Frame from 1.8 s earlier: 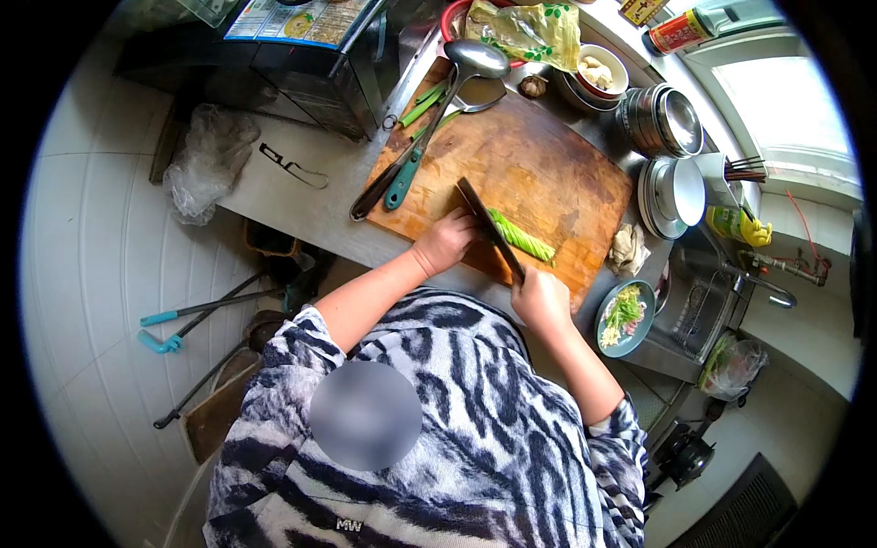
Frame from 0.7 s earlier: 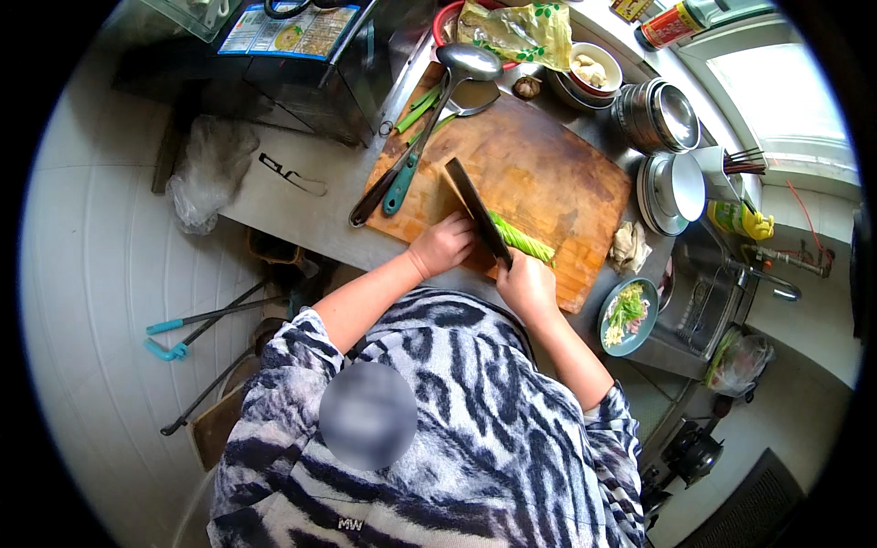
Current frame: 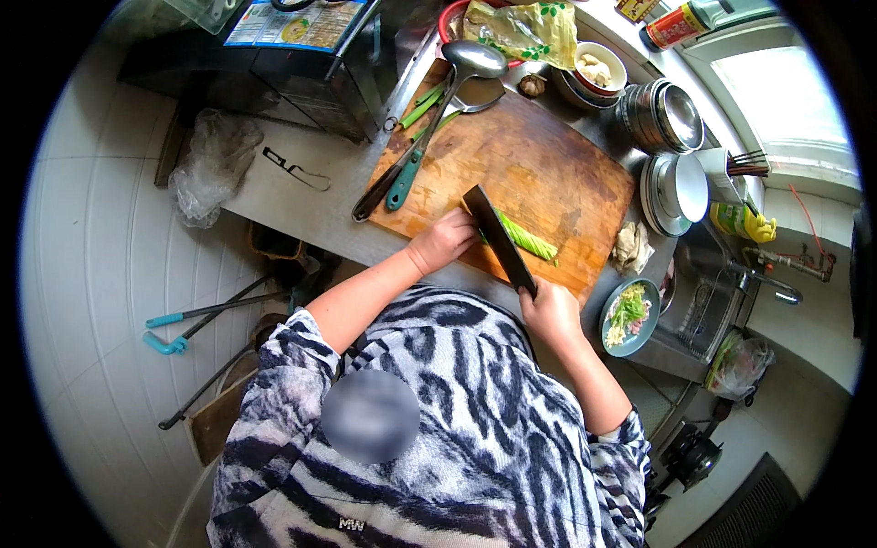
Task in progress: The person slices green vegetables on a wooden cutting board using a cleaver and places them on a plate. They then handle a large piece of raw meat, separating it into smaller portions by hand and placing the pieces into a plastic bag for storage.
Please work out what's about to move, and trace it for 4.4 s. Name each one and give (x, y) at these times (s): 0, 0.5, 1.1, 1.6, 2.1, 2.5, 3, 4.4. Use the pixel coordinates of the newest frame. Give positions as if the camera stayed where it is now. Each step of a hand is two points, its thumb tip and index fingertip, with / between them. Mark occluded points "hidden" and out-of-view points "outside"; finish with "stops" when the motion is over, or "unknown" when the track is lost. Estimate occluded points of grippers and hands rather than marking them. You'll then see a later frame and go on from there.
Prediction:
cleaver with wooden handle: (496, 236) (487, 216) (484, 234) (472, 213) (567, 292) (563, 303) (560, 301) (551, 305)
bunch of sliced green vegetables: (526, 240) (526, 239) (515, 233) (512, 233) (512, 236) (483, 224) hidden (509, 232)
left hand: (475, 239)/(477, 234) (467, 245)/(473, 238) (461, 243)/(470, 236) (456, 241)/(462, 233) (487, 254)/(493, 241) (508, 272)/(534, 247) unknown
right hand: (524, 291)/(529, 292) (508, 271)/(514, 272) (511, 285)/(513, 281) (494, 268)/(496, 260) (549, 337)/(549, 336) (546, 348)/(545, 346) (542, 349)/(541, 347) (531, 350)/(531, 348)

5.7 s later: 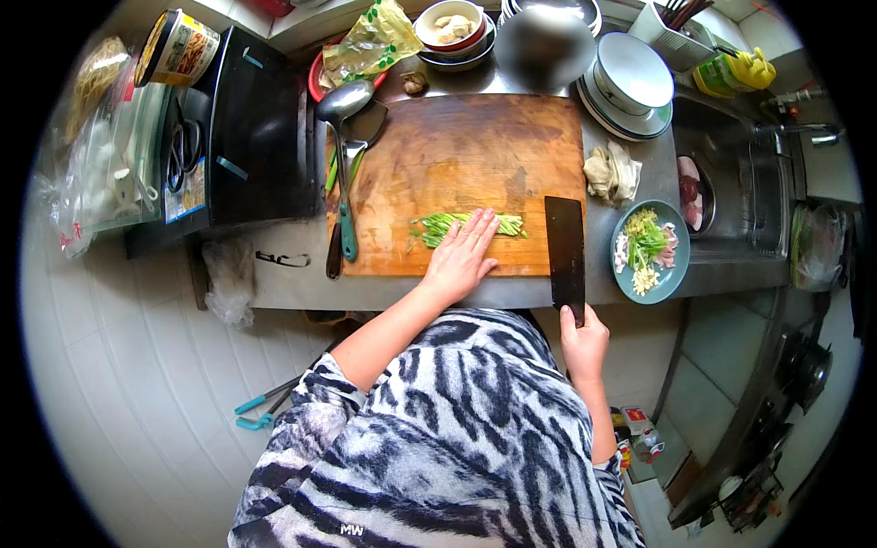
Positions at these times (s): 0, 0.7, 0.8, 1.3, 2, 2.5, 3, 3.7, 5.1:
cleaver with wooden handle: (566, 253) (527, 220) (509, 216) (498, 229) (507, 209) (504, 230) (515, 236) (513, 220) (509, 239)
bunch of sliced green vegetables: hidden (453, 229) (454, 230) (445, 233) (455, 234) (455, 234) (461, 234) (462, 230) (495, 220)
right hand: (567, 308)/(569, 303) (565, 269)/(564, 254) (560, 256)/(556, 241) (565, 261)/(555, 241) (555, 246)/(552, 231) (563, 264)/(556, 247) (566, 269)/(566, 257) (555, 260)/(554, 247) (562, 277)/(556, 260)

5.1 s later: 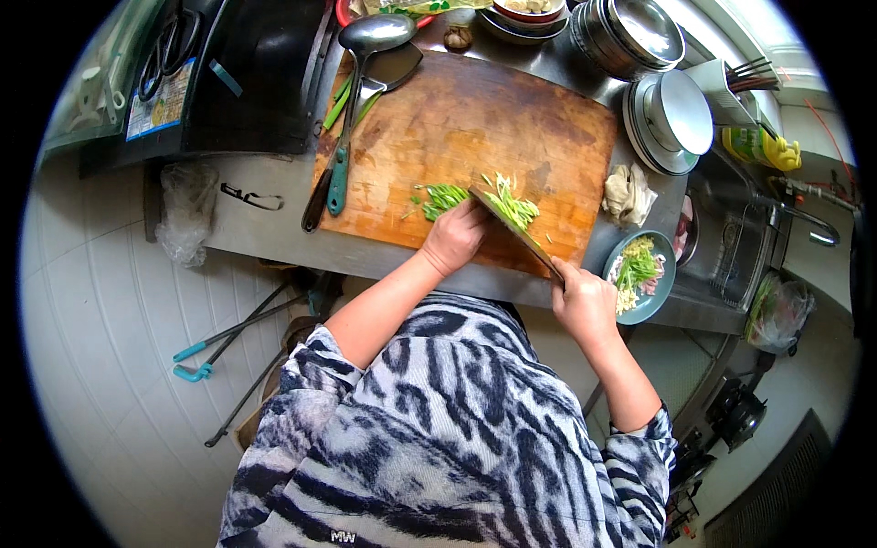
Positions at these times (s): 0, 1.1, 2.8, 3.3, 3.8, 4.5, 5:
cleaver with wooden handle: (514, 229) (516, 228) (502, 228) (503, 203) (501, 223) (477, 194) (510, 208)
right hand: (558, 280)/(556, 262) (557, 281)/(558, 268) (550, 281)/(548, 259) (539, 254)/(539, 240) (544, 272)/(545, 258) (522, 244)/(523, 233) (543, 261)/(547, 253)

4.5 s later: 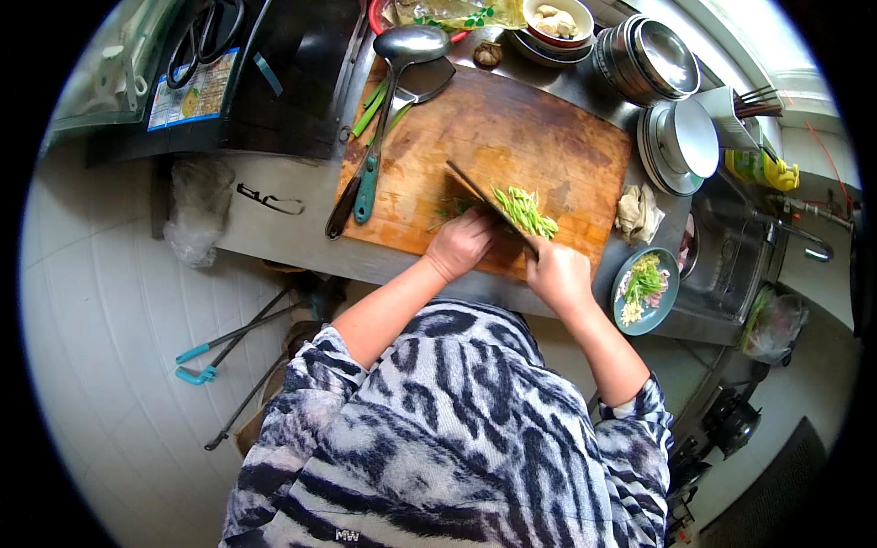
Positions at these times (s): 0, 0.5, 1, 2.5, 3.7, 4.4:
cleaver with wooden handle: (491, 205) (522, 219) (505, 233) (493, 231) (505, 219) (493, 229)
left hand: (492, 238)/(497, 226) (490, 235)/(493, 226) (480, 234)/(485, 225) stops
right hand: (532, 255)/(533, 244) (552, 272)/(556, 263) (548, 277)/(549, 265) (541, 277)/(542, 262) (537, 269)/(543, 266) (535, 275)/(537, 270)

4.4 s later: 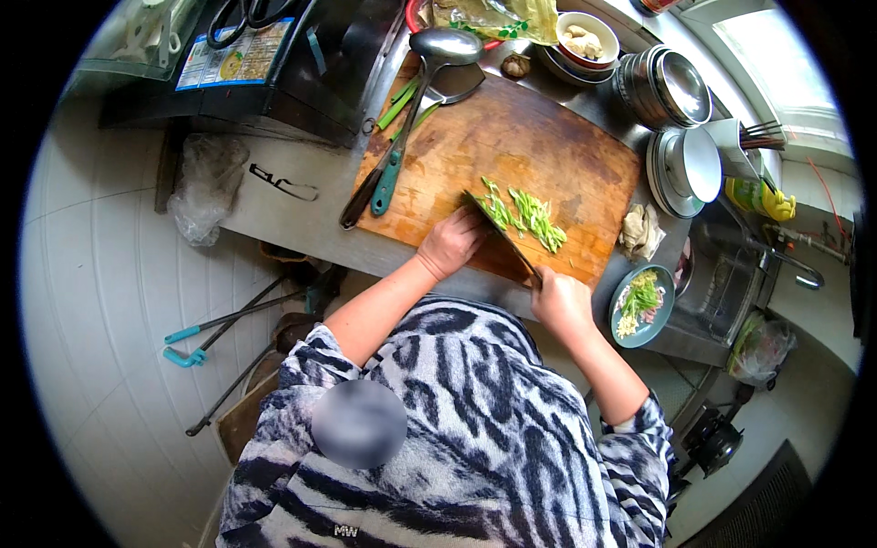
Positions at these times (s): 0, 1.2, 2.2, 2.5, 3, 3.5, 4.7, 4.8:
cleaver with wooden handle: (500, 234) (494, 245) (562, 232) (573, 232) (550, 222) (571, 244) (499, 231) (494, 233)
bunch of sliced green vegetables: (525, 215) (513, 215) (509, 213) (509, 213) (509, 213) (509, 213) (490, 211) (487, 213)
left hand: (481, 237)/(488, 226) (472, 247)/(481, 234) (459, 234)/(460, 224) (464, 198)/(464, 188) (525, 259)/(515, 210) (484, 189)/(478, 163) (504, 219)/(484, 171) (503, 217)/(484, 173)
right hand: (538, 283)/(540, 279) (534, 289)/(535, 278) (560, 284)/(560, 296) (560, 284)/(559, 298) (543, 278)/(546, 286) (563, 295)/(566, 305) (488, 270)/(494, 281) (478, 272)/(484, 283)

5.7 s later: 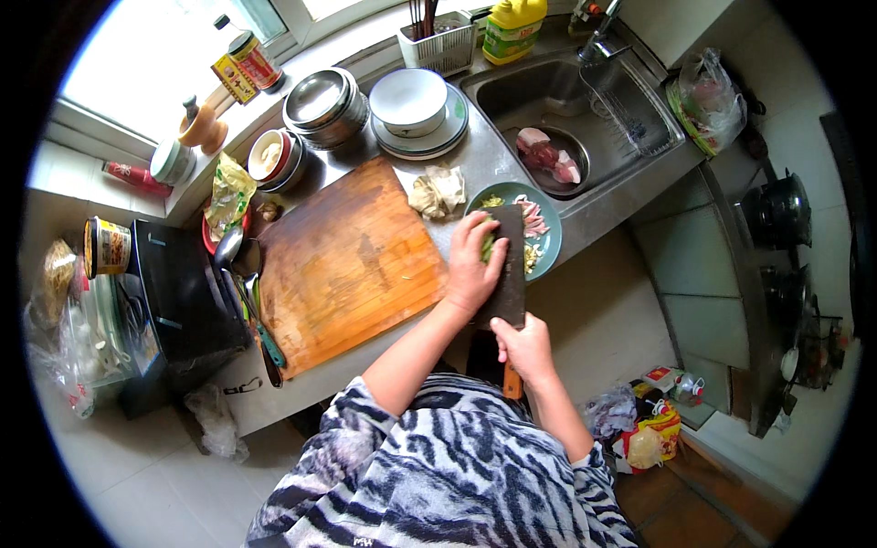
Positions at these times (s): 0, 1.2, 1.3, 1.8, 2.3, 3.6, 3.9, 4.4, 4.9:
cleaver with wooden handle: (504, 270) (581, 251) (579, 254) (568, 258) (569, 258) (361, 252) (347, 248) (333, 258) (333, 258)
bunch of sliced green vegetables: (488, 247) (512, 230) (506, 225) (507, 227) (493, 234) (506, 227) stops
left hand: (500, 243)/(490, 226) (506, 236)/(507, 216) (513, 239)/(510, 219) (537, 245)/(529, 225) (517, 248)/(527, 215) (335, 361)/(331, 349) (309, 384)/(306, 374) (345, 350)/(342, 338) (450, 320)/(447, 309)
right hand: (492, 321)/(499, 333) (568, 306)/(569, 314) (565, 307)/(567, 315) (563, 310)/(566, 320) (567, 305)/(567, 312) (381, 279)/(389, 285) (363, 268)/(383, 274) (402, 328)/(406, 317) (555, 309)/(548, 308)

